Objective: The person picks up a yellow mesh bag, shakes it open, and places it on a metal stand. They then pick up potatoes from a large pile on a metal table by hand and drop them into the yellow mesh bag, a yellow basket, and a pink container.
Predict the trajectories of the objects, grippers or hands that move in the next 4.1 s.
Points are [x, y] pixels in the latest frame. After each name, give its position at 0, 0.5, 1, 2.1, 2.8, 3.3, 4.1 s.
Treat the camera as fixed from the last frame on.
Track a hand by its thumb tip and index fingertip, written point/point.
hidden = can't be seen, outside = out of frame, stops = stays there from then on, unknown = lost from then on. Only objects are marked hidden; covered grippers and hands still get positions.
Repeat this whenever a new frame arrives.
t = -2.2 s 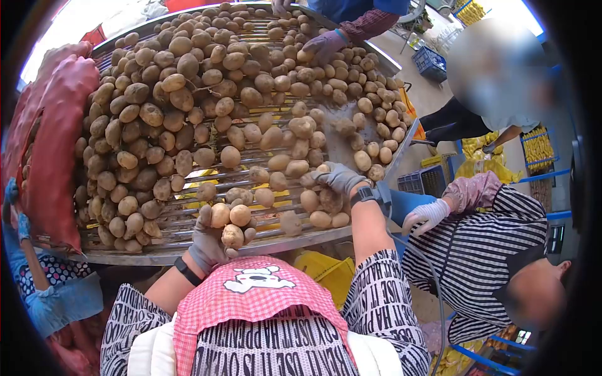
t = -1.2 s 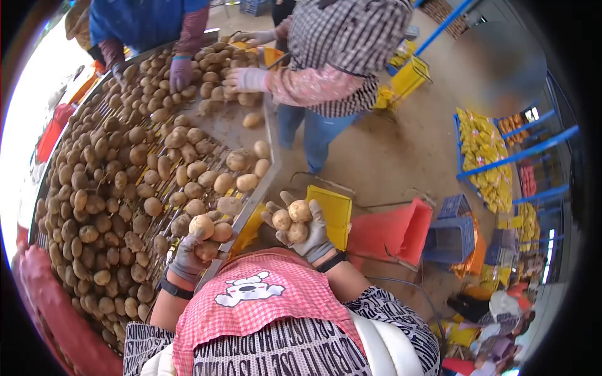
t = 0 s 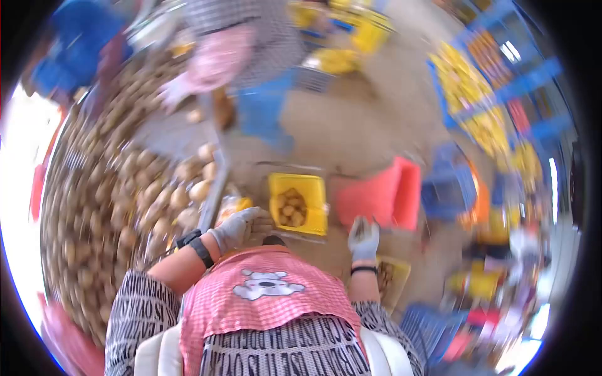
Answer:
left hand: [261, 208]/[271, 215] [193, 235]/[193, 227] [126, 265]/[112, 268] [131, 252]/[119, 259] [163, 216]/[147, 220] [223, 159]/[201, 137] [223, 226]/[208, 198]
right hand: [376, 224]/[365, 219] [304, 200]/[297, 199] [157, 223]/[150, 211] [97, 238]/[91, 228] [130, 237]/[127, 222] [211, 136]/[202, 120] [233, 226]/[230, 186]

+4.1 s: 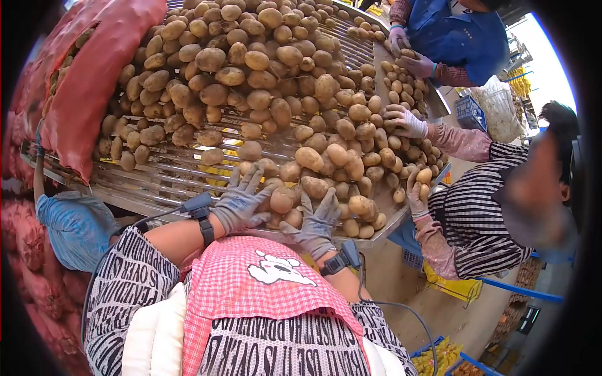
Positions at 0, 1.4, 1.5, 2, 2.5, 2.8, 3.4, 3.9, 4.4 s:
handful of potatoes: hidden [295, 117] [286, 117] [271, 137] [336, 215] [360, 289] hidden hidden hidden
handful of potatoes: hidden [362, 172] [346, 165] [346, 183] [351, 278] [343, 306] hidden hidden hidden
left hand: [269, 217]/[276, 184] [300, 119]/[305, 116] [301, 105]/[302, 99] [274, 136]/[281, 115] [350, 195]/[358, 214] [377, 288]/[371, 293] [288, 224]/[294, 227] [251, 213]/[269, 206] [237, 163]/[244, 153]
right hand: [280, 225]/[303, 190] [377, 150]/[368, 148] [350, 150]/[356, 143] [343, 172]/[351, 159] [367, 272]/[358, 261] [359, 307]/[356, 299] [369, 219]/[360, 207] [289, 177]/[288, 150] [374, 192]/[359, 182]

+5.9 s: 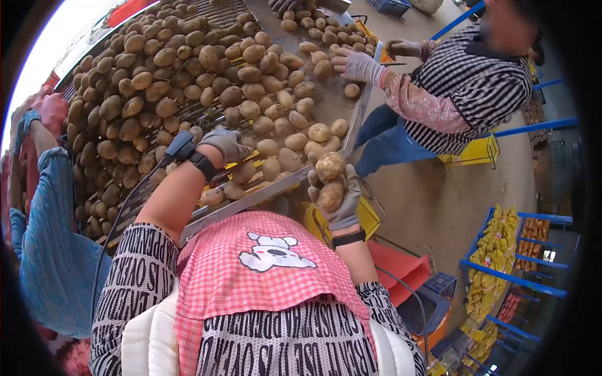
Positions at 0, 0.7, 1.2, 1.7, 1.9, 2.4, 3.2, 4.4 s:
handful of potatoes: [238, 150] [317, 171] hidden hidden hidden hidden hidden hidden
handful of potatoes: [330, 181] [352, 242] hidden hidden hidden hidden hidden hidden
handful of potatoes: hidden hidden hidden [268, 174] [248, 166] [219, 187] [226, 183] [296, 205]
handful of potatoes: hidden hidden hidden hidden hidden [343, 129] [335, 115] [354, 226]
left hand: [251, 153]/[237, 140] [322, 142]/[334, 164] [325, 166]/[335, 159] [272, 178]/[282, 158] [257, 163]/[256, 149] [205, 171]/[218, 165] [216, 166]/[228, 161] [300, 190]/[305, 192]
right hand: [353, 166]/[326, 153] [370, 235]/[358, 229] [374, 228]/[364, 224] [310, 151]/[313, 133] [311, 151]/[313, 132] [336, 118]/[331, 113] [327, 110]/[340, 105] [367, 215]/[355, 214]

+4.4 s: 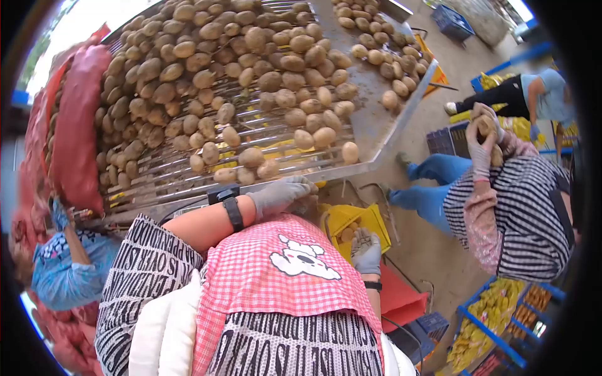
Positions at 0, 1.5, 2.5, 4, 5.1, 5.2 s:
handful of potatoes: hidden [303, 156] [309, 164] [334, 220] hidden hidden
handful of potatoes: hidden hidden [132, 110] [283, 162] hidden hidden
left hand: [311, 187]/[315, 191] [175, 143]/[153, 128] [146, 100]/[134, 99] [293, 131]/[312, 157] [170, 88]/[166, 80] [146, 94]/[138, 89]
right hand: [375, 232]/[363, 228] [303, 143]/[293, 142] [306, 148]/[309, 146] [359, 211]/[338, 203] [356, 217]/[346, 209] [351, 210]/[341, 203]

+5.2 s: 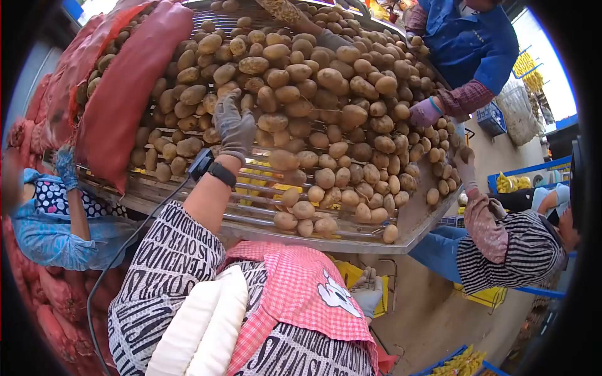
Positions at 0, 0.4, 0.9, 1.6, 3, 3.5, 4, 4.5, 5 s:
large brown potato: hidden [242, 148] [350, 241] [343, 336] hidden hidden hidden hidden hidden
left hand: [250, 106]/[240, 94] [250, 160]/[245, 129] [345, 260]/[362, 218] [357, 230]/[360, 222] [344, 249]/[351, 249] [292, 127]/[292, 110] [323, 111]/[323, 91] [237, 124]/[247, 116] [258, 104]/[255, 103]
right hand: [380, 278]/[374, 270] [374, 270]/[367, 263] [379, 245]/[359, 233] [356, 343]/[352, 334] [383, 292]/[376, 285] [340, 159]/[347, 146] [313, 142]/[335, 122] [325, 177]/[330, 151] [315, 174]/[328, 150]

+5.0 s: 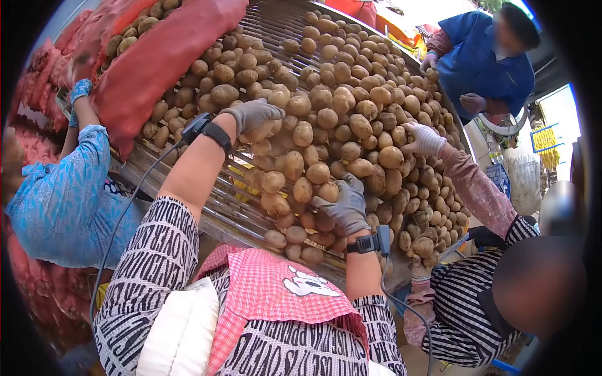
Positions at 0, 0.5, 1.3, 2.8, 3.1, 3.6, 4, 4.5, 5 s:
handful of potatoes: [261, 130] [282, 189] [303, 173] hidden hidden hidden hidden hidden hidden
handful of potatoes: [327, 193] [347, 211] [366, 296] hidden hidden hidden hidden hidden hidden
left hand: [280, 117]/[277, 114] [288, 207]/[295, 177] [316, 158]/[323, 164] [333, 280]/[333, 288] [318, 255]/[327, 254] [325, 272]/[336, 270] [257, 279]/[260, 277] [283, 242]/[285, 234] [286, 228]/[283, 222]
right hand: [315, 202]/[334, 183] [330, 217]/[339, 203] [387, 312]/[379, 290] [333, 317]/[329, 309] [330, 324]/[326, 319] [289, 353]/[287, 348] [266, 359]/[263, 352] [240, 346]/[235, 349] [238, 343]/[233, 342]

